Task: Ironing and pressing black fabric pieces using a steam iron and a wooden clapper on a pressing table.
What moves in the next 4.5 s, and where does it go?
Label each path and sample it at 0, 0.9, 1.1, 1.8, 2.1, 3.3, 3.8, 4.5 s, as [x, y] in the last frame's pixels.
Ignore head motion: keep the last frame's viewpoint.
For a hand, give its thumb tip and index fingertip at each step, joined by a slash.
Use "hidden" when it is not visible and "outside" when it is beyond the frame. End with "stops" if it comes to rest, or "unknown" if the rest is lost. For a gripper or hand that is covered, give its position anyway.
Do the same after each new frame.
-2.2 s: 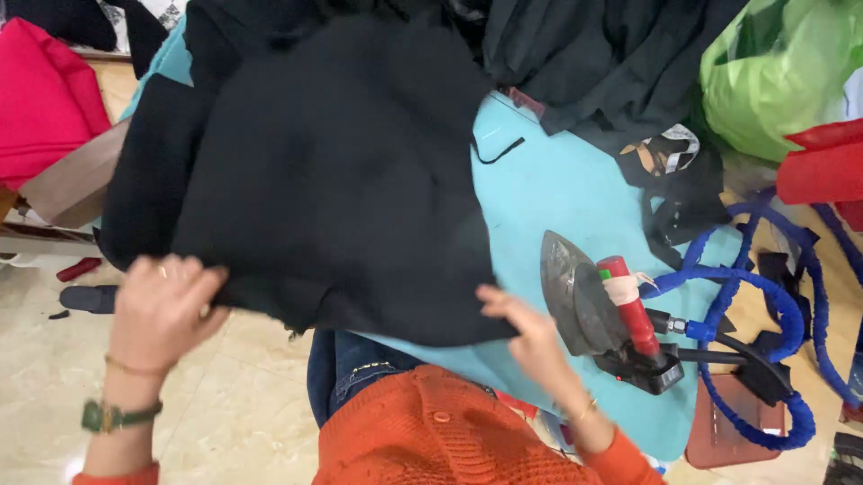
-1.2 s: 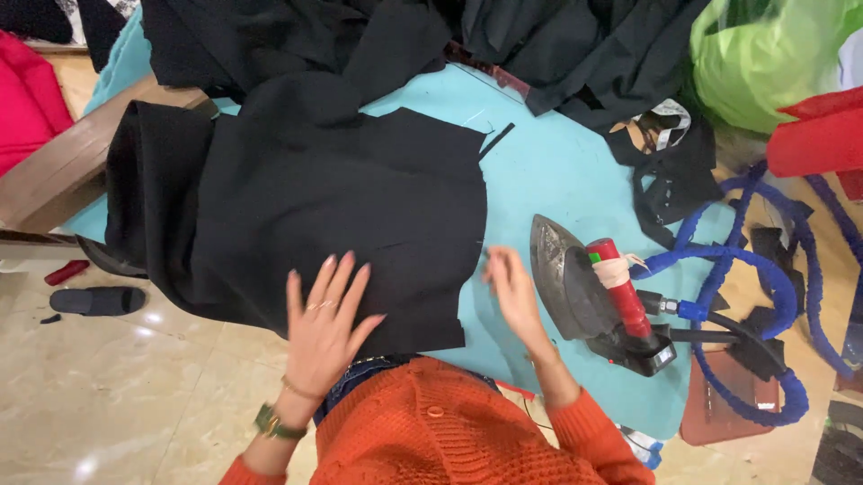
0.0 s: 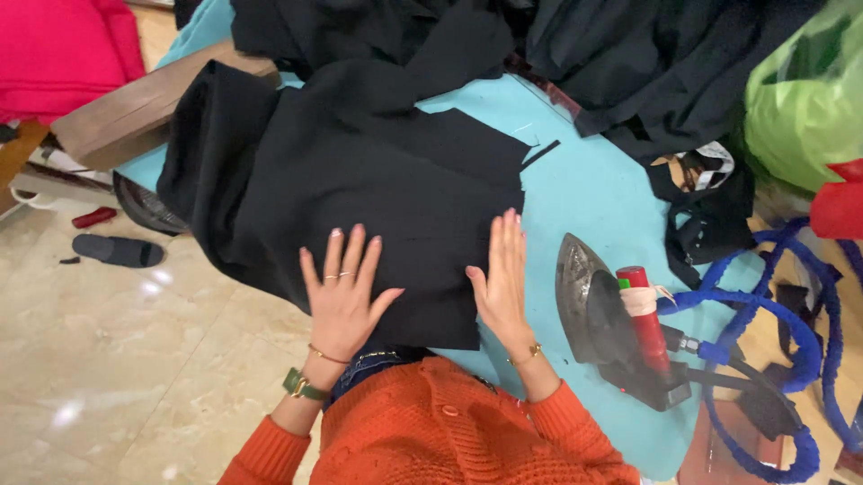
steam iron with red handle: [620, 321] [620, 321] [620, 321] [620, 321] [620, 321] [550, 261] [545, 259] [536, 244]
left hand: [403, 291]/[381, 239] [408, 294]/[391, 246] [408, 294]/[390, 246] [434, 280]/[426, 227] [446, 302]/[448, 255] [408, 277]/[389, 232] [382, 279]/[346, 233] [363, 289]/[309, 239]
right hand: [464, 268]/[495, 218] [392, 241]/[371, 207] [403, 239]/[386, 198] [485, 271]/[511, 222] [600, 284]/[658, 256] [538, 256]/[556, 238] [532, 261]/[548, 239] [519, 238]/[537, 218]

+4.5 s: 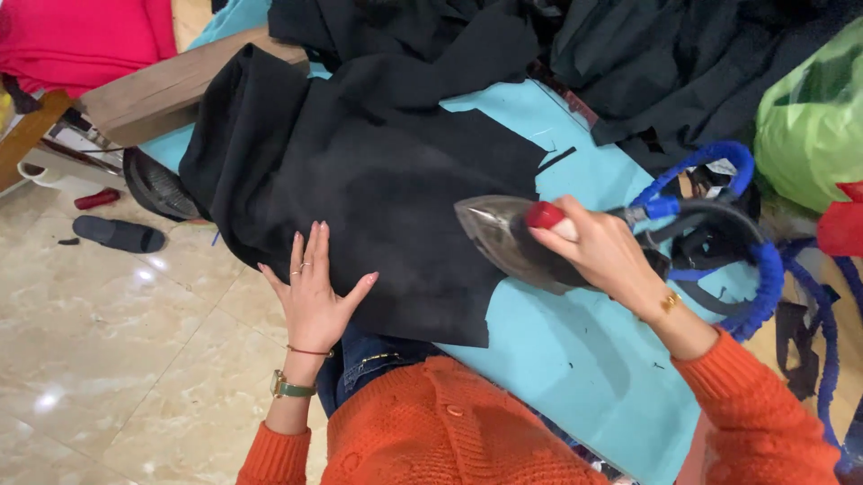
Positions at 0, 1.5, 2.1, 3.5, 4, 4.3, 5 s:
steam iron with red handle: [550, 242] [578, 331] [511, 275] [536, 260] [501, 250] [520, 253] [600, 334]
left hand: [375, 277]/[326, 224] [442, 287]/[435, 243] [363, 242]/[343, 201] [421, 278]/[415, 235] [405, 288]/[401, 251] [401, 291]/[397, 255] [458, 350]/[470, 313]
right hand: [535, 235]/[552, 217] [572, 342]/[590, 319] [488, 275]/[511, 252] [524, 253]/[546, 238] [475, 250]/[497, 224] [501, 246]/[525, 229] [594, 311]/[612, 310]

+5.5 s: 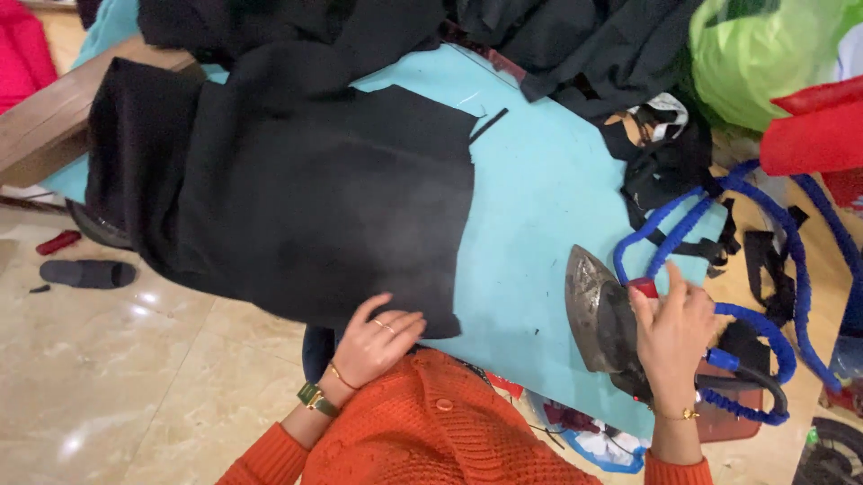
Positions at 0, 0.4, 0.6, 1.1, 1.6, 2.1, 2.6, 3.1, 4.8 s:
black fabric piece: [290, 189] [314, 196] [327, 195] [355, 210] [357, 193] [357, 193] [357, 193] [357, 193] [507, 143]
steam iron with red handle: [623, 323] [619, 331] [619, 331] [619, 331] [619, 331] [621, 325] [640, 345] [742, 425] hidden
left hand: [419, 335]/[424, 326] [458, 358]/[462, 337] [411, 309]/[407, 280] [405, 301]/[394, 258] [265, 240]/[240, 211] [387, 244]/[369, 199] [455, 255]/[455, 213] [456, 253]/[458, 211] [264, 249]/[240, 227]
right hand: [626, 290]/[661, 272] [490, 210]/[492, 191] [489, 198]/[504, 178] [529, 197]/[540, 173] [441, 242]/[445, 200] [599, 292]/[654, 260] [635, 340]/[644, 326] [749, 433]/[741, 416] [516, 44]/[487, 51]

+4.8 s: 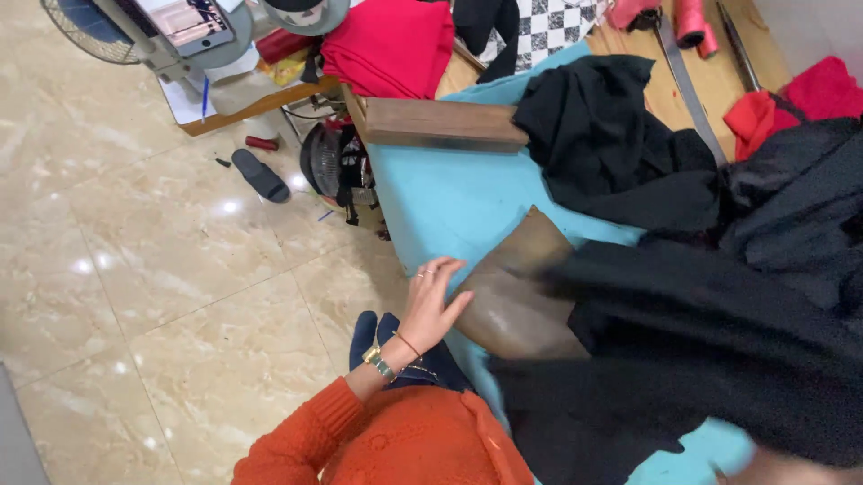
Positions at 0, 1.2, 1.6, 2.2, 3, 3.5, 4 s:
black fabric piece: [688, 350] hidden hidden [664, 417] [655, 405] [633, 334] [685, 223]
brown pressing cushion (tailor's ham): [523, 294] [533, 313] [507, 92] [480, 131] stops
left hand: [469, 296]/[466, 269] [509, 317]/[482, 270] [499, 95]/[435, 96] [599, 335]/[594, 270] [611, 379]/[632, 362] [700, 307]/[718, 253] [692, 124]/[719, 87]

